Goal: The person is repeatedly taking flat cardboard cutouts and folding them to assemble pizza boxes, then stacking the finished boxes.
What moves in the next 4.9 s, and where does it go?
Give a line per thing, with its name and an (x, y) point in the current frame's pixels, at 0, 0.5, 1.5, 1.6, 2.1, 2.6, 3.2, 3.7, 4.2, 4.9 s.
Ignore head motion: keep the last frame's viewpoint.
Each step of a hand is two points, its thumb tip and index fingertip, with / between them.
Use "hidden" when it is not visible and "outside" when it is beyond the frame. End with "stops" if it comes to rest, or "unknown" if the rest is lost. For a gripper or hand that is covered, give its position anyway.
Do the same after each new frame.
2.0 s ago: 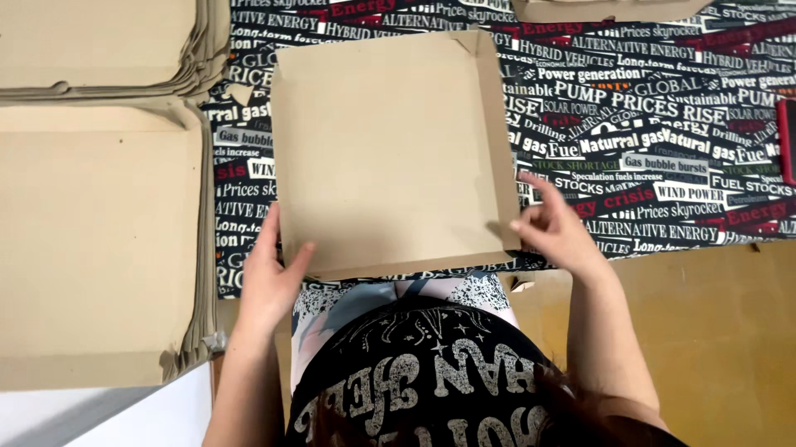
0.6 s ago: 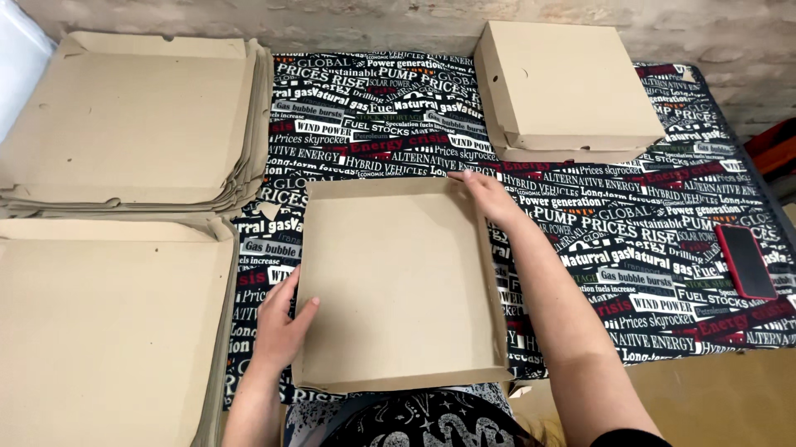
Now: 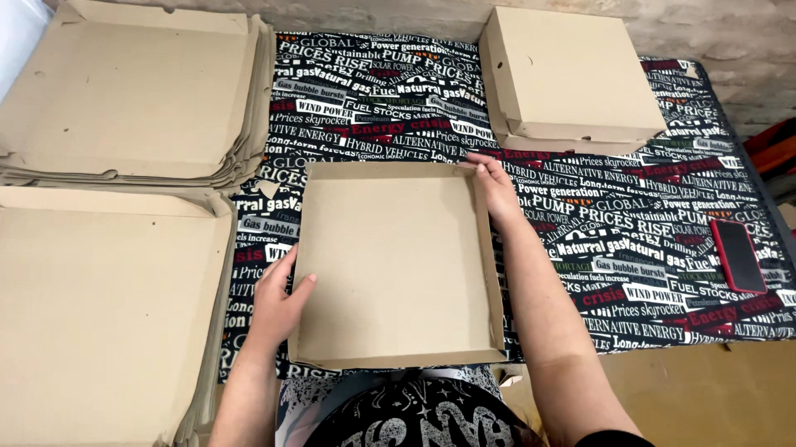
cardboard pizza box base: (396, 263) (410, 268) (384, 144) stops
cardboard pizza box lid with holes: (134, 89) (134, 89) (134, 89) (139, 89) (138, 86) (292, 80) (460, 265) (425, 275) (418, 272) (427, 269)
left hand: (313, 280)/(299, 244) (395, 366)/(392, 341) (267, 100)/(244, 101) (246, 117)/(228, 126) (222, 123)/(223, 119) (225, 168)/(229, 165) (386, 375)/(391, 359) (318, 372)/(329, 360) (336, 367)/(338, 364) (365, 359)/(361, 359)
right hand: (483, 166)/(472, 155) (506, 159)/(488, 149) (538, 149)/(510, 144) (535, 148)/(508, 144) (528, 153)/(502, 148) (518, 154)/(502, 148) (596, 235)/(599, 218) (408, 396)/(395, 351) (391, 359)/(394, 358) (379, 363)/(375, 360)

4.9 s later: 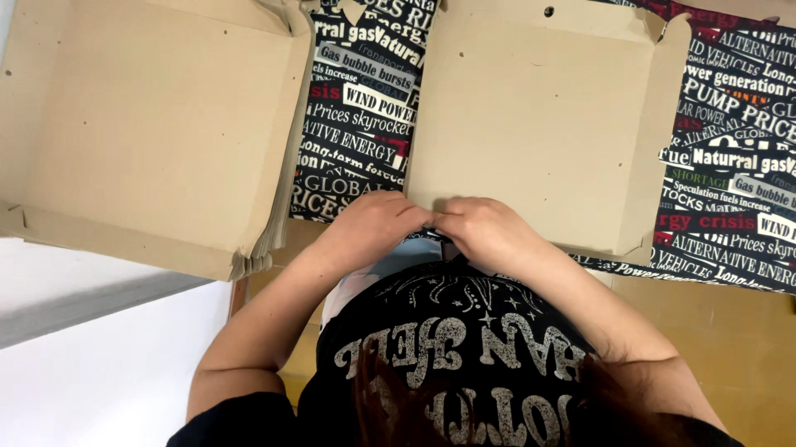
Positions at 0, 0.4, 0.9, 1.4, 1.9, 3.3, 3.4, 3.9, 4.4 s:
cardboard pizza box lid with holes: (545, 127) (534, 123) (531, 134) (552, 132) (539, 135) (521, 117) (524, 119) (522, 122) (542, 118)
left hand: (424, 222)/(420, 222) (402, 186)/(420, 179) (396, 155)/(401, 138) (453, 182)/(444, 174) (500, 243)/(480, 247) (399, 212)/(405, 220) (400, 216)/(405, 219) (401, 30)/(376, 6) outside
right hand: (437, 230)/(432, 226) (453, 255)/(438, 249) (648, 192)/(654, 182) (702, 155)/(701, 139) (686, 47)/(680, 37) (415, 229)/(414, 225) (415, 229)/(412, 225) (569, 250)/(613, 206) (611, 215)/(609, 206)

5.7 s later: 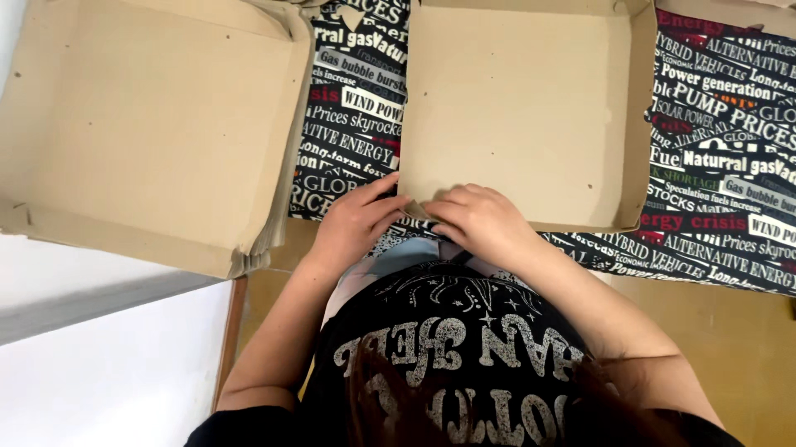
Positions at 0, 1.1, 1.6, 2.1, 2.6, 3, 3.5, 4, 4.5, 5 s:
cardboard pizza box lid with holes: (525, 114) (535, 107) (515, 115) (493, 116) (496, 106) (491, 110) (483, 116) (468, 123) (473, 117) (473, 117)
left hand: (402, 212)/(406, 198) (421, 204)/(419, 205) (393, 201)/(393, 158) (366, 141)/(365, 83) (363, 138)/(361, 88) (374, 108)/(373, 69) (400, 10)/outside (375, 28)/(362, 7) outside outside
right hand: (431, 233)/(427, 211) (431, 212)/(427, 208) (419, 240)/(415, 233) (551, 155)/(587, 102) (645, 133)/(630, 101) (660, 149)/(641, 114) (599, 82)/(608, 68) (608, 73)/(602, 59) outside (570, 55)/(583, 26)

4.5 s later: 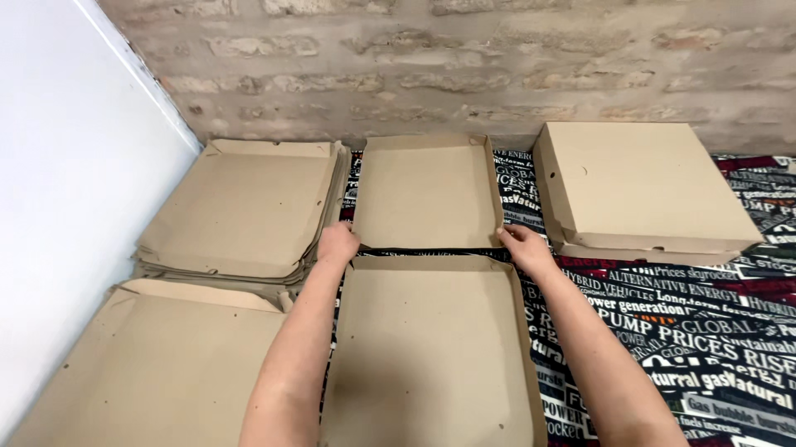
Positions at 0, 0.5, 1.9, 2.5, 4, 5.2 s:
cardboard pizza box base: (427, 195) (425, 197) (415, 289) (344, 328) hidden hidden
cardboard pizza box lid with holes: (429, 354) (429, 354) (548, 400) (534, 325) (427, 292) (424, 330)
left hand: (353, 236)/(350, 232) (365, 239)/(361, 224) (342, 389)/(362, 373) (407, 412)/(381, 355) (345, 284)/(328, 273) (487, 247)/(464, 243)
right hand: (499, 230)/(508, 228) (483, 314)/(487, 293) (762, 360)/(713, 335) (633, 372)/(635, 347) (487, 303)/(509, 287) (500, 312)/(505, 324)

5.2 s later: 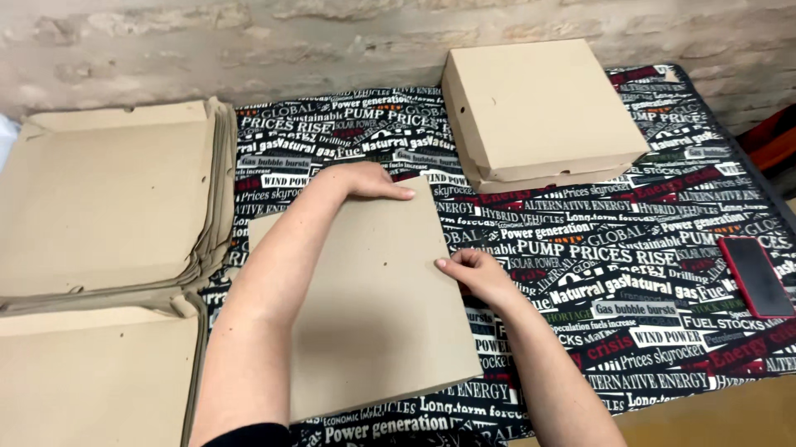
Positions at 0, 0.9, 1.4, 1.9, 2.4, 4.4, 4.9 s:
cardboard pizza box lid with holes: (367, 296) (367, 291) (355, 300) (339, 321) (339, 322) (580, 82) (553, 88)
left hand: (417, 199)/(394, 197) (438, 180)/(419, 185) (374, 201)/(348, 198) (294, 222)/(266, 219) (294, 223)/(267, 224) unknown
right hand: (440, 263)/(446, 273) (441, 271)/(451, 273) (442, 267)/(452, 272) (438, 266)/(452, 273) (437, 264)/(448, 272) (569, 113)/(568, 136) (568, 120)/(576, 159)

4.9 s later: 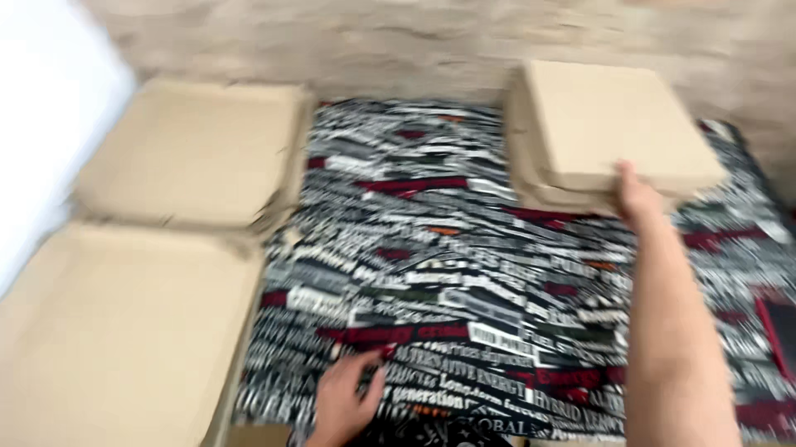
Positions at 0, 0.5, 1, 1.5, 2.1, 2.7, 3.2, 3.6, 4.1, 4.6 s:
cardboard pizza box lid with holes: (616, 124) (612, 152) (607, 185) (607, 185) (607, 185) hidden hidden hidden hidden hidden
flat cardboard pizza box cutout: (118, 341) (118, 341) (86, 379) (461, 334) (406, 310) (403, 308) (407, 301) (404, 302) (404, 303) (410, 307)
left hand: (380, 374)/(378, 356) (260, 370)/(214, 342) (179, 393)/(184, 407) (399, 435)/(397, 429) (410, 414)/(401, 411) (310, 424)/(320, 409) (334, 416)/(340, 406) (329, 413)/(333, 406) (328, 412)/(335, 408) (356, 425)/(358, 415)
right hand: (623, 158)/(624, 197) (568, 231)/(563, 258) (549, 250)/(547, 264) (551, 257)/(551, 265) (562, 263)/(562, 260) (370, 440)/(366, 397) (346, 419)/(352, 414) (358, 422)/(357, 409) (360, 423)/(363, 412) (362, 429)/(364, 430)

